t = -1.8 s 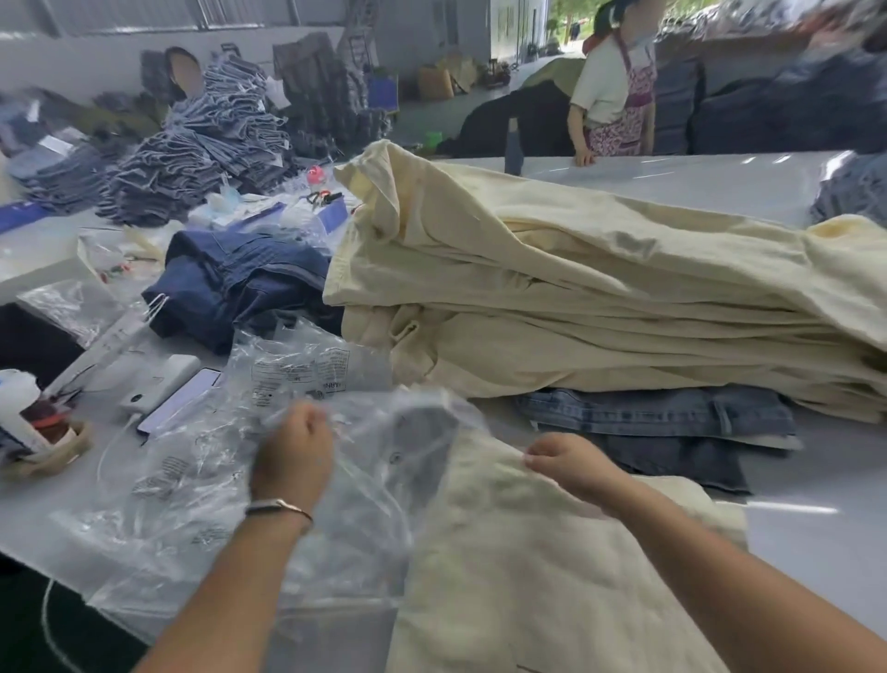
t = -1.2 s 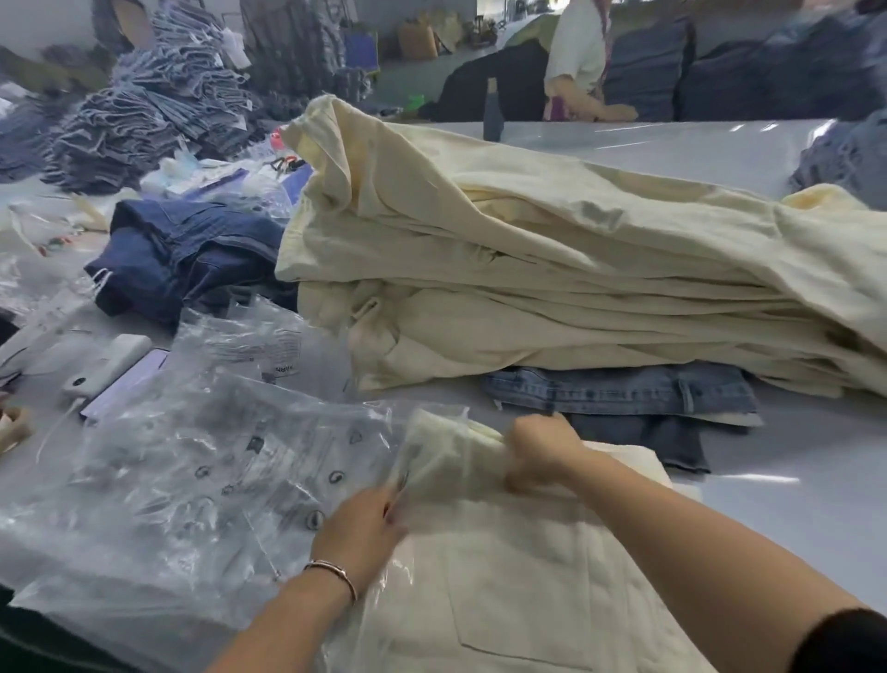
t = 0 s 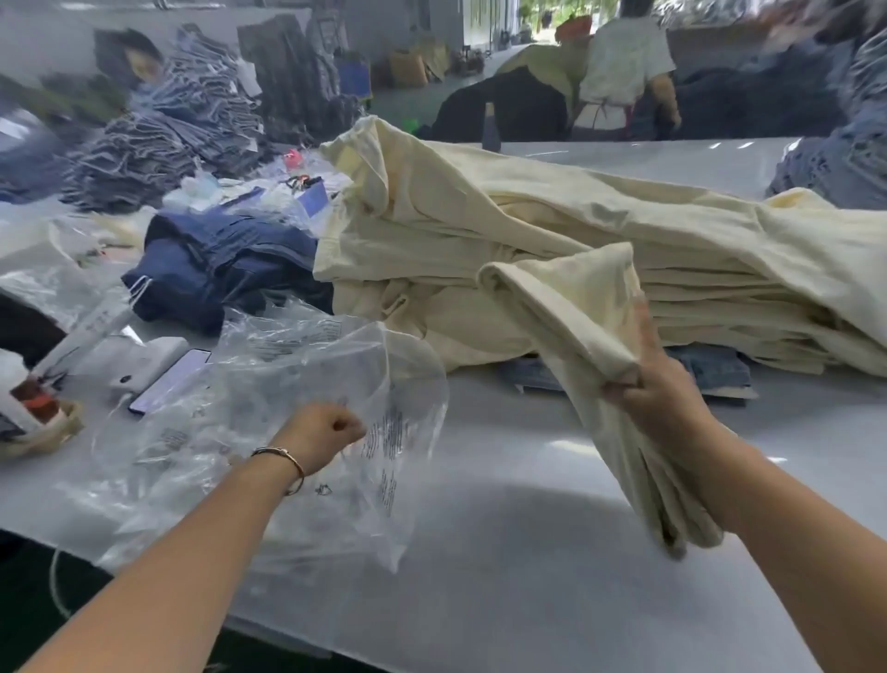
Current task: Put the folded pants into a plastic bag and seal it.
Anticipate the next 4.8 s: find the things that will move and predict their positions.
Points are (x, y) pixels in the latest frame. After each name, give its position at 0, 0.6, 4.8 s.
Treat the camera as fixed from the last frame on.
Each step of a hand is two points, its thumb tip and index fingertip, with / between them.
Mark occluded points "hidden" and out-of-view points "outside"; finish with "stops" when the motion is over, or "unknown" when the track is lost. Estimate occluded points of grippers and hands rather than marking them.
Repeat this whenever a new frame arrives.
folded beige pants: (610, 382) (507, 506) (631, 493)
clear plastic bag: (319, 444) (324, 436) (633, 492)
left hand: (365, 428)/(356, 444) (365, 381)/(379, 387) (519, 624)/(521, 597)
right hand: (603, 384)/(637, 288) (536, 502)/(467, 446) (604, 590)/(608, 499)

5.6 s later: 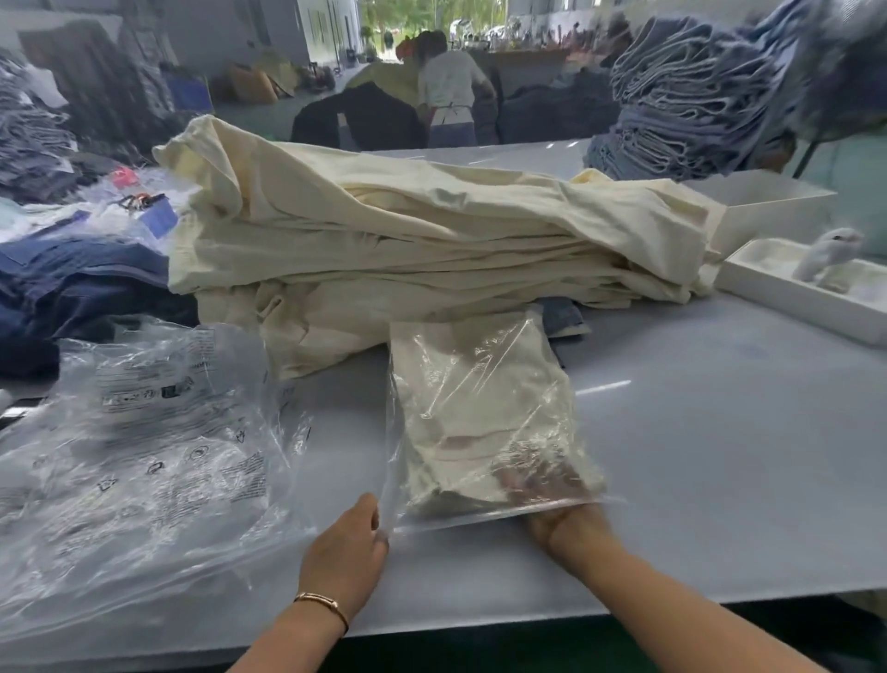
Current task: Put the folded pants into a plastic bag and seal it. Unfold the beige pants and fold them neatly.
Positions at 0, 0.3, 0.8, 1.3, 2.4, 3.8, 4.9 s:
folded beige pants: (485, 416) (491, 416) (489, 415) (489, 415) (482, 420) (765, 416) hidden
clear plastic bag: (488, 423) (492, 422) (496, 419) (499, 417) (470, 427) (751, 427) hidden
loose beige pants: (437, 191) (437, 191) (437, 191) (437, 191) (437, 191) (437, 191) (390, 162)
left hand: (381, 522)/(373, 523) (402, 543)/(388, 549) (380, 544)/(381, 545) (368, 542)/(371, 554) (452, 441)/(417, 455) (594, 367)/(599, 363) (286, 161)/(300, 194)
right hand: (521, 490)/(504, 454) (540, 466)/(545, 436) (379, 555)/(380, 574) (393, 541)/(395, 548) (535, 436)/(581, 432) (747, 367)/(748, 343) (418, 140)/(411, 127)

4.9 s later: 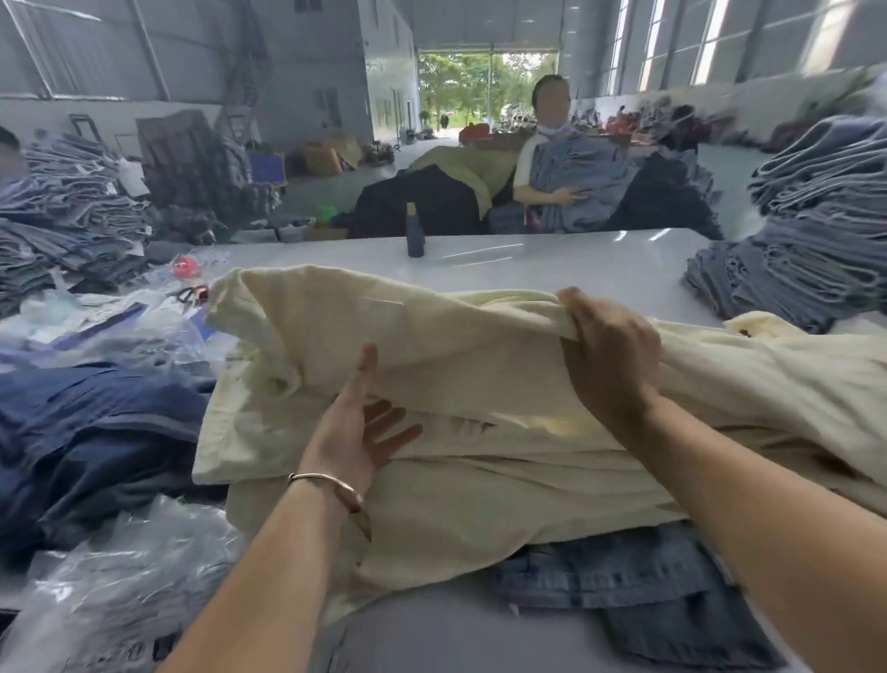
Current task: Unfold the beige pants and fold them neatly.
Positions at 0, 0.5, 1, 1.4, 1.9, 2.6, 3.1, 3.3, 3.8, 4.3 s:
loose beige pants: (527, 340) (617, 571) outside outside outside outside outside outside outside outside
left hand: (377, 346)/(387, 375) (415, 520)/(432, 515) outside outside outside outside outside outside outside outside
right hand: (577, 316)/(567, 296) (691, 652)/(709, 518) outside unknown

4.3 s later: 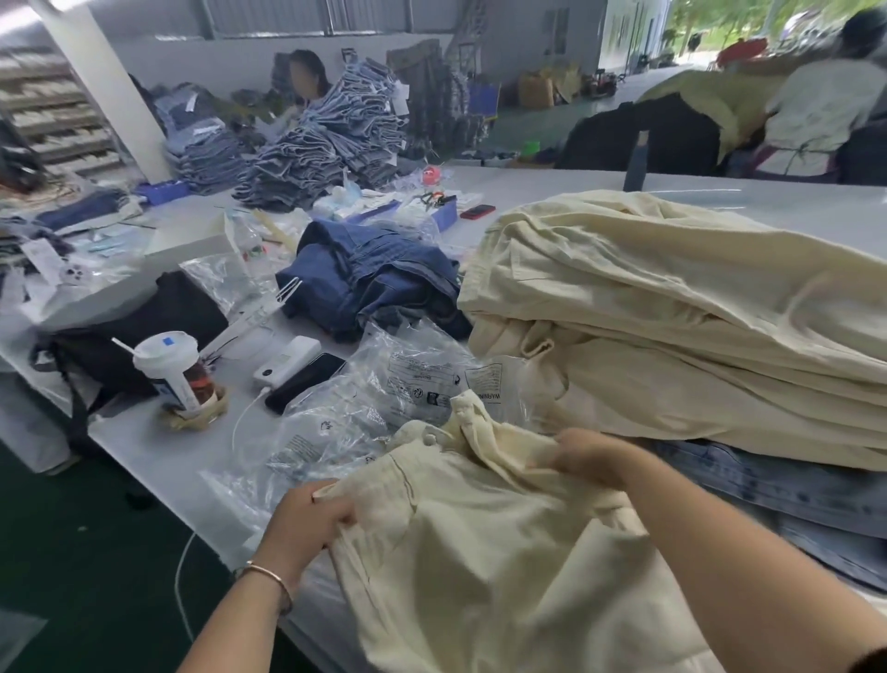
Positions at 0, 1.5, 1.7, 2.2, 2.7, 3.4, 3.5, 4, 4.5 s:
loose beige pants: (554, 576) (710, 559) (756, 609) (790, 621) (827, 657) (762, 621) (758, 615) (823, 609) (769, 613)
left hand: (354, 514)/(341, 516) (750, 584)/(734, 570) (836, 635)/(802, 559) (816, 603)/(840, 597) outside (752, 579)/(748, 521) (747, 560)/(759, 528) (735, 559)/(739, 556) (733, 551)/(730, 548)
right hand: (521, 466)/(542, 468) outside outside outside outside outside outside outside outside

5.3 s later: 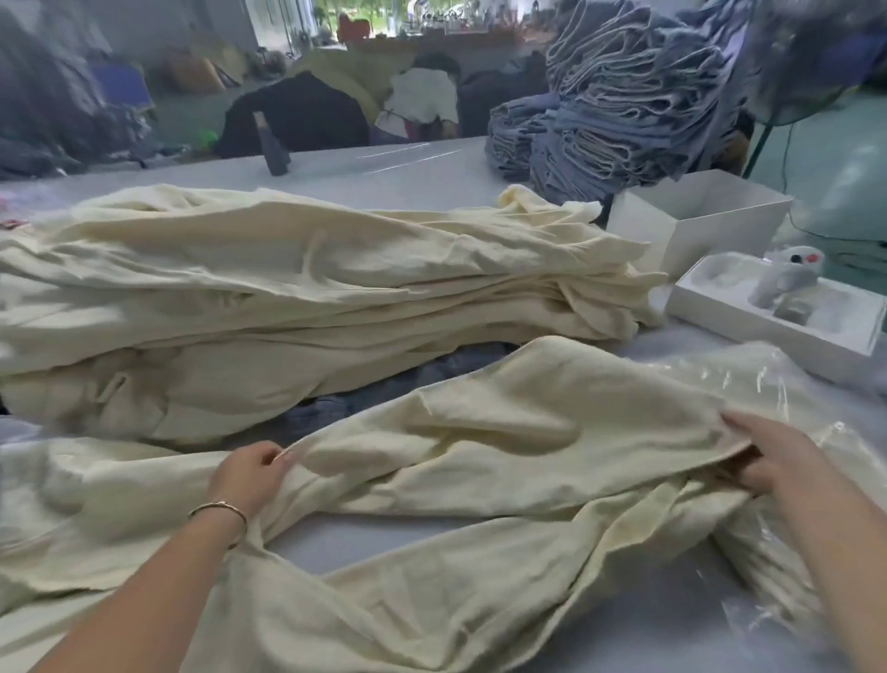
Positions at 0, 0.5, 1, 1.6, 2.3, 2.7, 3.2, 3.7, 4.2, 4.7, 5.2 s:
loose beige pants: (326, 513) (406, 493) (443, 496) (394, 441) (407, 476) (421, 496) (456, 543) (440, 583) (461, 570) (439, 563) (415, 562)
left hand: (293, 453)/(286, 473) (428, 432)/(403, 404) (505, 455)/(556, 436) (454, 459)/(479, 414) (412, 521)/(441, 466) (434, 544)/(438, 483) (587, 672)/(552, 630) outside (404, 639)/(387, 628) (424, 613)/(386, 560) outside/(210, 663)
right hand: (708, 414)/(694, 413) (642, 406)/(646, 427) (564, 339)/(553, 401) (651, 288)/(634, 275) (730, 354)/(747, 328) (748, 421)/(758, 437) (871, 457)/(826, 427) (849, 537)/(886, 544) outside (773, 518)/(804, 474) (528, 541)/(537, 543)

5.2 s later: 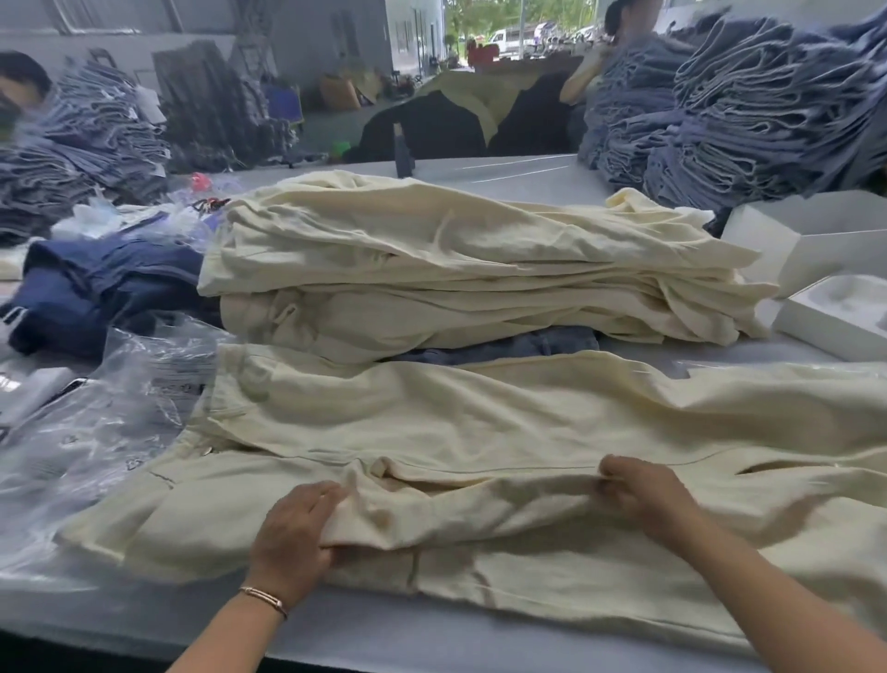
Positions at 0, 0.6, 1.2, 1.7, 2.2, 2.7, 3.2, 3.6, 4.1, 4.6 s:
loose beige pants: (499, 472) (503, 467) (500, 498) (476, 497) (434, 480) (435, 482) (421, 480) (453, 476) (489, 493) (489, 493)
left hand: (326, 546)/(342, 503) (320, 592)/(331, 554) (273, 599)/(234, 635) (368, 542)/(354, 557) outside outside (583, 554)/(574, 511) (534, 518)/(509, 466) (382, 472)/(364, 457) (161, 366)/(161, 362)
right hand: (598, 480)/(606, 483) (455, 584)/(476, 555) (476, 589)/(495, 621) (492, 617)/(497, 635) outside outside outside outside (646, 456)/(636, 410) (425, 388)/(434, 352)

